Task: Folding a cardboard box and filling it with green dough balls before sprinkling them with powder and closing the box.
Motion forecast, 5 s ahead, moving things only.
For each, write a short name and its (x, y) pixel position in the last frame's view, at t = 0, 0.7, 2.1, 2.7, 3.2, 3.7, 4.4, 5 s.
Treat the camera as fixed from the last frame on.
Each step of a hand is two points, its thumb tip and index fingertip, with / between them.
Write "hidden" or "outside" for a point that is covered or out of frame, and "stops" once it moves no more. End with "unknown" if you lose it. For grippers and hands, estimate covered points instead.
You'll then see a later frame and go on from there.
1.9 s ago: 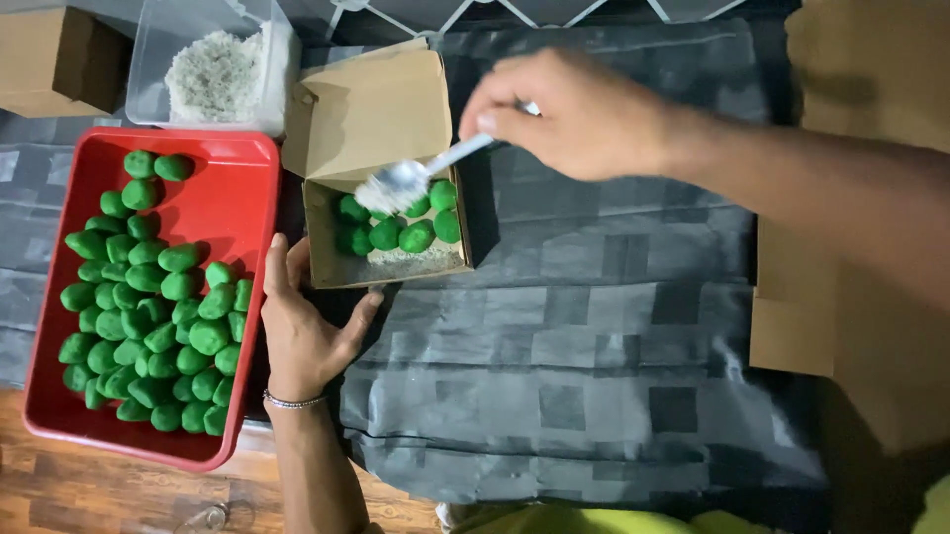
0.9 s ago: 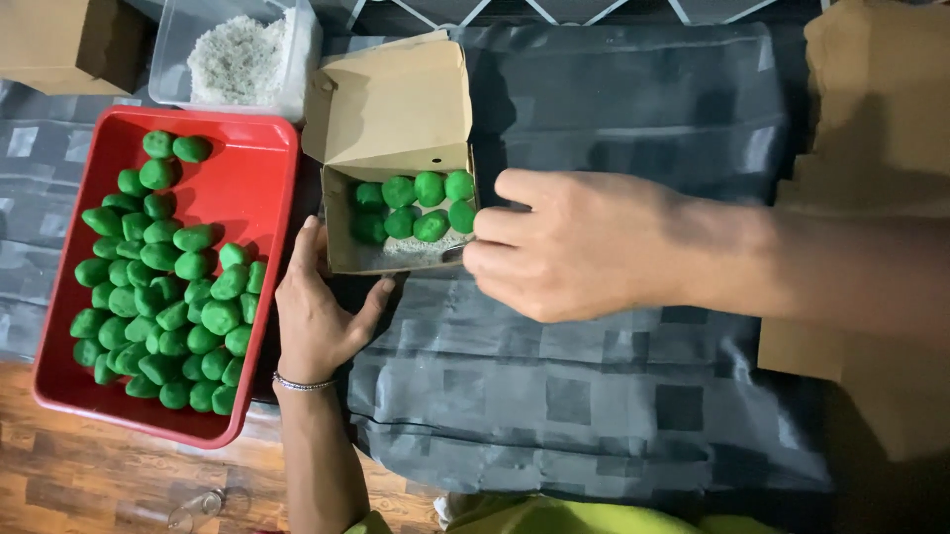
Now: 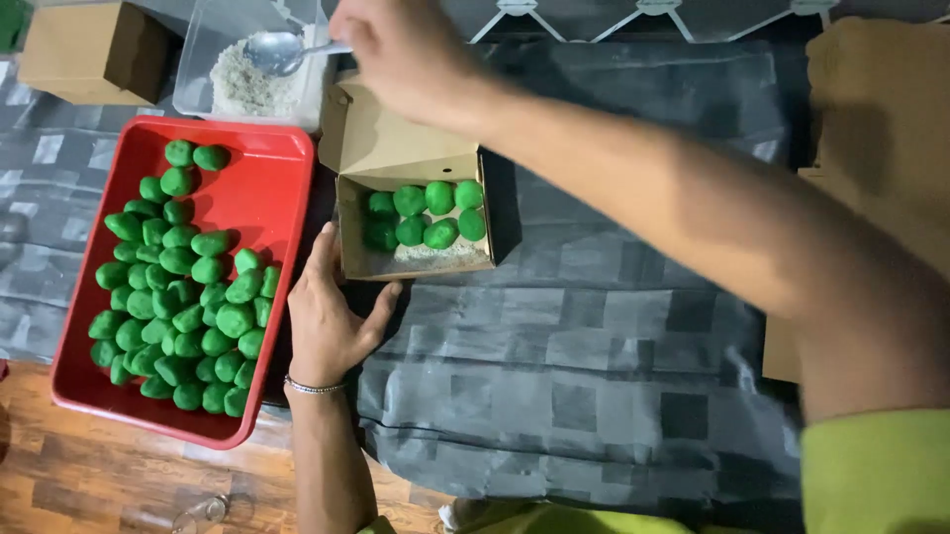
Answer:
brown cardboard food box: (411, 181) (406, 176) (609, 179) (616, 214) (614, 210) (614, 188) stops
metal spoon: (297, 52) (295, 93) stops
left hand: (396, 286)/(324, 231) (393, 291)/(304, 229) (518, 143)/(519, 125) (518, 185)/(534, 167) (547, 281)/(567, 158) (549, 249)/(564, 147) (555, 245)/(566, 160) (550, 262)/(561, 164)
right hand: (353, 22)/(333, 42) (481, 198)/(484, 201) (710, 155)/(708, 132) (689, 170)/(691, 142) (688, 282)/(662, 154) (672, 253)/(665, 136) (681, 247)/(678, 136) (678, 255)/(675, 139)

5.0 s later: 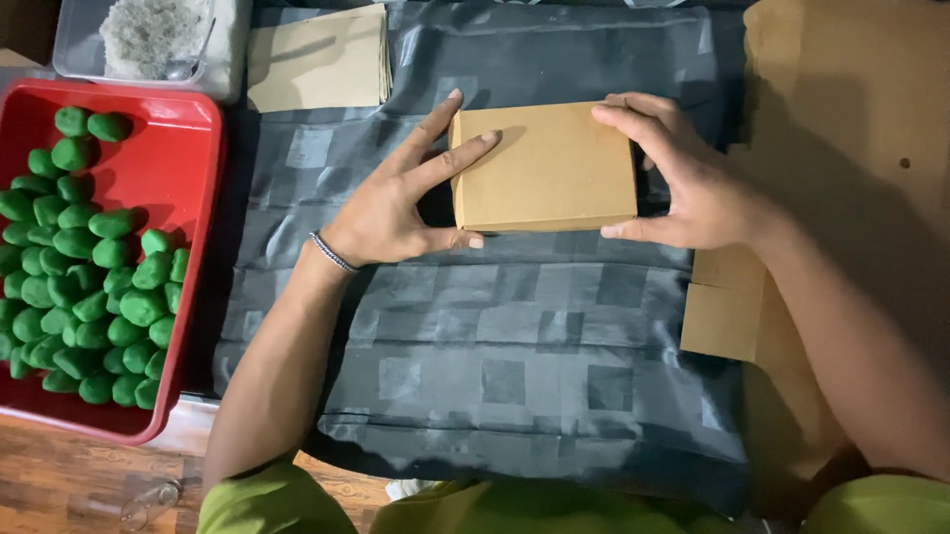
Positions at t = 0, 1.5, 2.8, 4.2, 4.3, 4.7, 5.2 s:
left hand: (480, 245)/(487, 140) (502, 216)/(476, 110) (519, 235)/(473, 107) (526, 221)/(517, 208) (516, 217)/(505, 208) (529, 222)/(517, 208) (521, 221)/(520, 211)
right hand: (610, 235)/(603, 114) (558, 266)/(575, 137) (598, 177)/(644, 82) (574, 213)/(589, 221) (600, 209)/(632, 219) (576, 209)/(589, 214) (578, 209)/(609, 230)

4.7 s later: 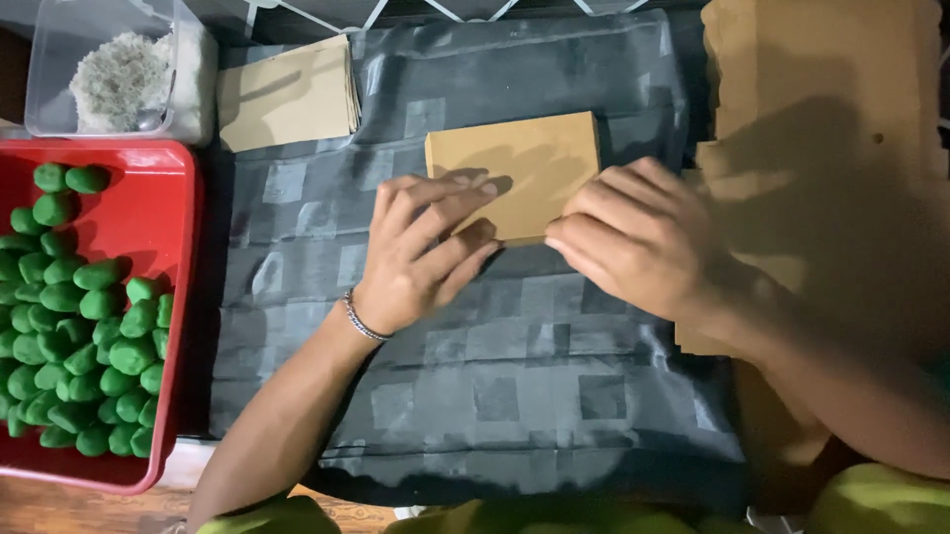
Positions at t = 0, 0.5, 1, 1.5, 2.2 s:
left hand: (498, 240)/(485, 228) (491, 240)/(488, 231) (476, 230)/(443, 137) (474, 234)/(440, 144) (453, 203)/(422, 154)
right hand: (546, 222)/(558, 226) (547, 222)/(580, 241) (621, 189)/(596, 129) (592, 203)/(618, 226) (593, 182)/(611, 225)

